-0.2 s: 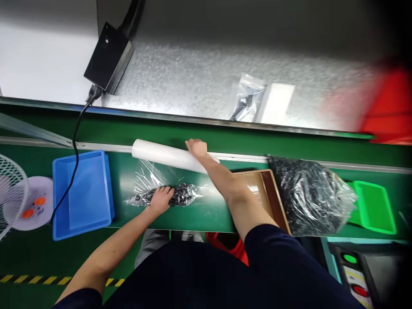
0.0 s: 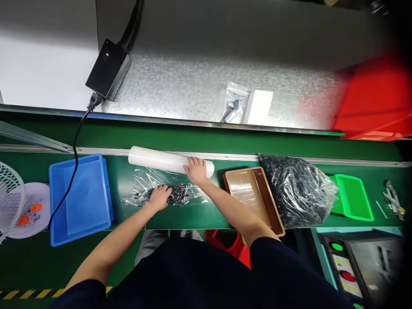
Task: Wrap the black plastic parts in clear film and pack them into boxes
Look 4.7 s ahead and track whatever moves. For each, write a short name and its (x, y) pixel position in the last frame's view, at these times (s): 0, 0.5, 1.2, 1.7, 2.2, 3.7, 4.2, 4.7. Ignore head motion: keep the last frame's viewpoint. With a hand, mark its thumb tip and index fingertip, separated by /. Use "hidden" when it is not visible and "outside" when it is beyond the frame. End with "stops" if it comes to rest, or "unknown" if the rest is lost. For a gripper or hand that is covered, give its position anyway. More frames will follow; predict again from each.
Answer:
bundle of black plastic parts: (166, 195) (166, 204) (167, 199) (169, 194) (164, 193) hidden hidden (171, 200)
brown plastic tray: (254, 200) (254, 200) (254, 200) (254, 197) hidden (236, 191) stops
left hand: (164, 202)/(172, 190) (163, 213)/(171, 199) (161, 212)/(168, 197) (164, 203)/(168, 189) (160, 200)/(163, 185) unknown
right hand: (185, 163)/(187, 156) (186, 152)/(187, 150) (188, 165)/(191, 155) (256, 227)/(261, 226) unknown

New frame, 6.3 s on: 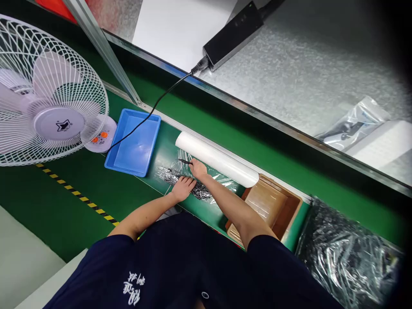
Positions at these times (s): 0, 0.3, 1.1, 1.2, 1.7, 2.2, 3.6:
bundle of black plastic parts: (187, 184) (184, 185) (188, 183) (186, 182) (181, 194) (181, 188) (248, 287)
slim metal cutter: (185, 161) (178, 161) (237, 192) (239, 195) (226, 194) (221, 193) (221, 193)
left hand: (190, 189)/(196, 181) (189, 188)/(194, 183) (185, 189)/(191, 181) (181, 189)/(188, 182) (177, 202)/(182, 194) (180, 193)/(184, 184) outside
right hand: (189, 164)/(190, 163) (188, 169)/(185, 165) (246, 199)/(240, 196) (249, 201)/(242, 199) (228, 199)/(226, 197) (231, 216)/(230, 212) outside

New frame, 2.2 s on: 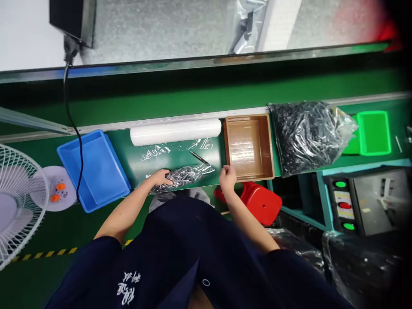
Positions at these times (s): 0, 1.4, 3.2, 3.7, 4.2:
bundle of black plastic parts: (175, 177) (267, 206) (382, 263) (382, 263) hidden
left hand: (171, 184)/(171, 174) (335, 271)/(321, 262) unknown
right hand: (221, 170)/(219, 167) outside/(351, 279) outside (359, 279)/(347, 269) (289, 220)/(276, 210)

